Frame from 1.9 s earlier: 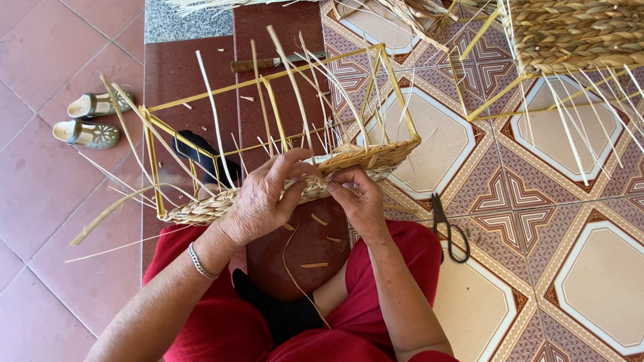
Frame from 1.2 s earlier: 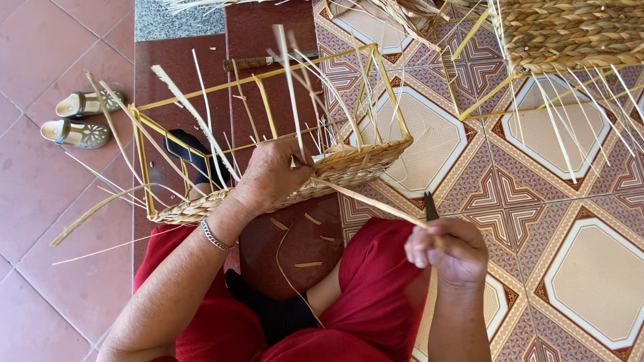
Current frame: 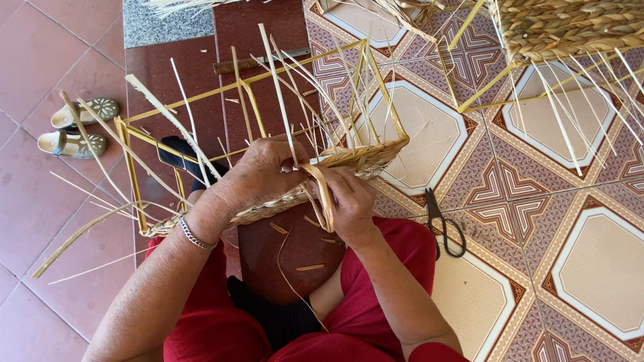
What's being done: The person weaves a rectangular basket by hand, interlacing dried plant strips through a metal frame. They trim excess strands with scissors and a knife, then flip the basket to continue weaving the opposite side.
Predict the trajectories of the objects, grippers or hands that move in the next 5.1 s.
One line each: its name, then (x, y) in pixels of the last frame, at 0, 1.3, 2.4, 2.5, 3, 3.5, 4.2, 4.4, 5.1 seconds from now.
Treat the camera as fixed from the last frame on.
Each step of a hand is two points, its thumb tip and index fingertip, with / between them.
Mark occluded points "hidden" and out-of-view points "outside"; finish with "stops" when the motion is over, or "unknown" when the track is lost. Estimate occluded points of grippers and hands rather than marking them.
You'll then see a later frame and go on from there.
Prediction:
dried plant weaving strip: (324, 196) (309, 182) (319, 207) (314, 200) (330, 209) (338, 200) (376, 235) (343, 188) (308, 169)
left hand: (306, 176)/(306, 165) (300, 166)/(298, 160) (302, 169)/(303, 129) (303, 169)/(304, 129) (306, 169)/(306, 139) (297, 177)/(304, 168) (275, 144)/(297, 139) (309, 158)/(302, 132) (307, 160)/(306, 152)
right hand: (315, 182)/(320, 171) (315, 180)/(322, 177) (341, 246)/(336, 239) (318, 227)/(323, 210) (322, 187)/(320, 189) (345, 212)/(354, 221) (479, 257)/(455, 262) (362, 205)/(353, 214) (320, 188)/(321, 176)

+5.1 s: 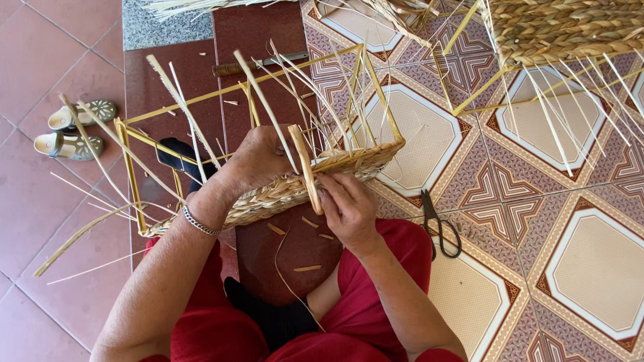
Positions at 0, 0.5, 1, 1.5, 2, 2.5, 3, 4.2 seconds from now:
dried plant weaving strip: (306, 171) (327, 163) (307, 171) (328, 199) (340, 186) (342, 209) (361, 227) (303, 152)
left hand: (305, 162)/(304, 154) (308, 168)/(310, 157) (310, 156)/(306, 151) (306, 170)/(314, 140) (308, 184)/(307, 150) (309, 175)/(309, 169) (289, 153)/(297, 139) (316, 166)/(313, 150)
right hand: (318, 189)/(319, 177) (318, 180)/(324, 171) (317, 175)/(324, 182) (343, 210)/(343, 191) (350, 189)/(350, 191) (364, 239)/(362, 231) (426, 238)/(419, 257) (326, 186)/(328, 170)

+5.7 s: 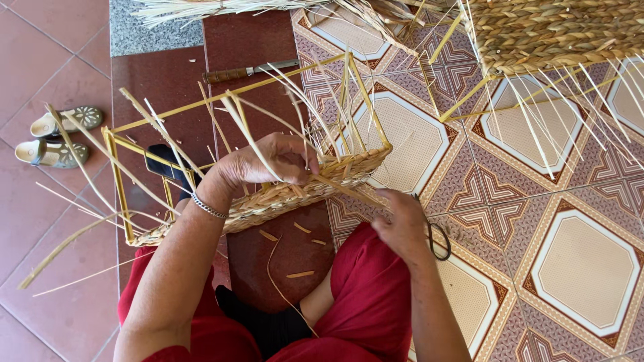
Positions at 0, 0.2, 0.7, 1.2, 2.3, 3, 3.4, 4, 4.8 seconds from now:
dried plant weaving strip: (352, 193) (334, 201) (338, 197) (349, 210) (325, 198) (303, 160) (311, 171) (317, 196) (319, 191)
left hand: (307, 179)/(317, 173) (317, 162)/(315, 171) (316, 155)/(313, 168) (300, 152)/(311, 156) (313, 166)/(318, 153) (303, 137)/(307, 129) (313, 176)/(311, 158) (313, 168)/(315, 159) (309, 188)/(313, 169)
right hand: (375, 216)/(377, 194) (334, 193)/(334, 188) (342, 202)/(353, 213) (379, 239)/(372, 223) (336, 178)/(323, 193) (325, 194)/(323, 175) (319, 188)/(321, 175) (322, 219)/(326, 223) (322, 196)/(324, 203)

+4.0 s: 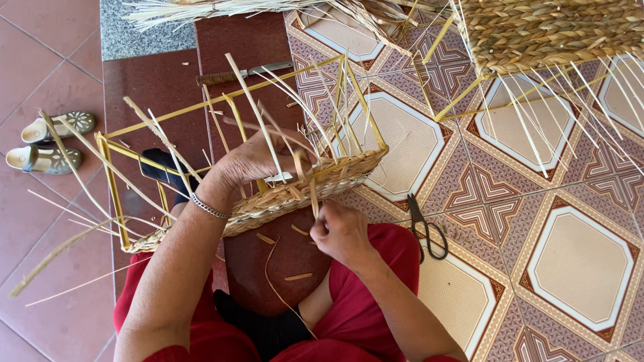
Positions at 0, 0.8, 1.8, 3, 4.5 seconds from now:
dried plant weaving strip: (314, 196) (316, 192) (359, 207) (312, 174) (338, 189)
left hand: (310, 168)/(311, 160) (306, 188)/(310, 169) (299, 159)/(310, 147) (312, 165)/(313, 152) (313, 175)/(320, 166)
right hand: (320, 219)/(324, 223) (320, 197)/(322, 203) (390, 215)/(381, 224) (319, 192)/(321, 177) (339, 204)/(343, 195)

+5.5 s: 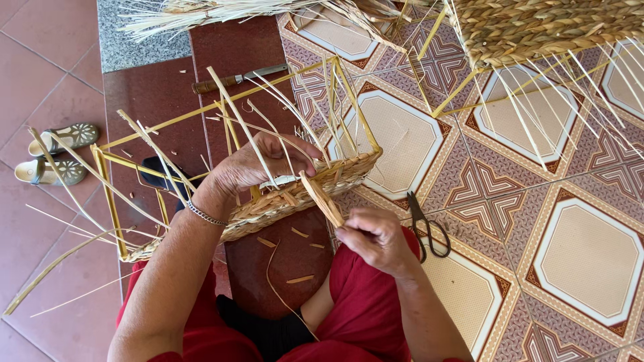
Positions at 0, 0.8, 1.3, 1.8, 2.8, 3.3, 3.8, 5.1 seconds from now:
dried plant weaving strip: (322, 201) (308, 171) (315, 173) (311, 176) (333, 185) (335, 195) (338, 188) (309, 153)
left hand: (306, 170)/(316, 157) (301, 149)/(309, 143) (318, 169)/(321, 162) (315, 175)/(316, 163) (314, 174)/(316, 172) (319, 172)/(318, 171) (308, 166)/(316, 153) (314, 170)/(314, 155)
right hand: (342, 231)/(350, 243) (336, 183)/(336, 178) (326, 192)/(326, 177) (322, 182)/(331, 175) (327, 197)/(331, 200) (349, 204)/(351, 205) (354, 214)/(351, 227) (331, 191)/(327, 176)

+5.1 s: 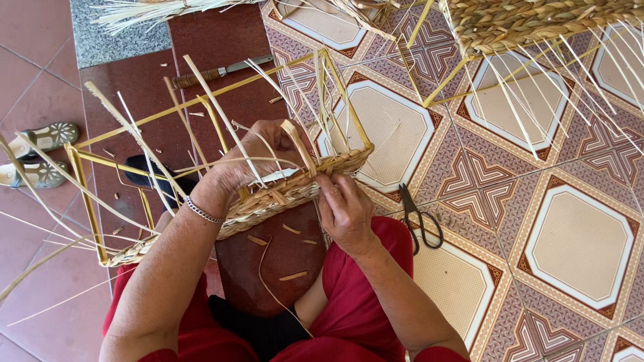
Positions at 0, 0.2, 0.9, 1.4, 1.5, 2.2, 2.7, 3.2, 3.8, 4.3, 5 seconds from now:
dried plant weaving strip: (300, 148) (301, 150) (303, 160) (319, 195) (317, 190) (359, 189) (323, 201) (308, 170) (304, 172) (308, 176) (351, 195)
left hand: (305, 165)/(305, 149) (309, 165)/(311, 148) (311, 169)/(308, 162) (297, 184)/(311, 166) (301, 189)/(309, 170) (304, 183)/(304, 173) (308, 172)/(307, 161) (301, 153)/(307, 140) (310, 173)/(310, 165) (316, 174)/(316, 169) (312, 179)/(319, 175)
right hand: (323, 186)/(319, 171) (320, 188)/(321, 174) (319, 186)/(322, 191) (324, 218)/(330, 198) (317, 207)/(322, 191) (380, 196)/(374, 188) (338, 212)/(342, 226) (336, 165)/(328, 164) (318, 176)/(334, 180) (318, 179)/(329, 176) (375, 204)/(377, 202)

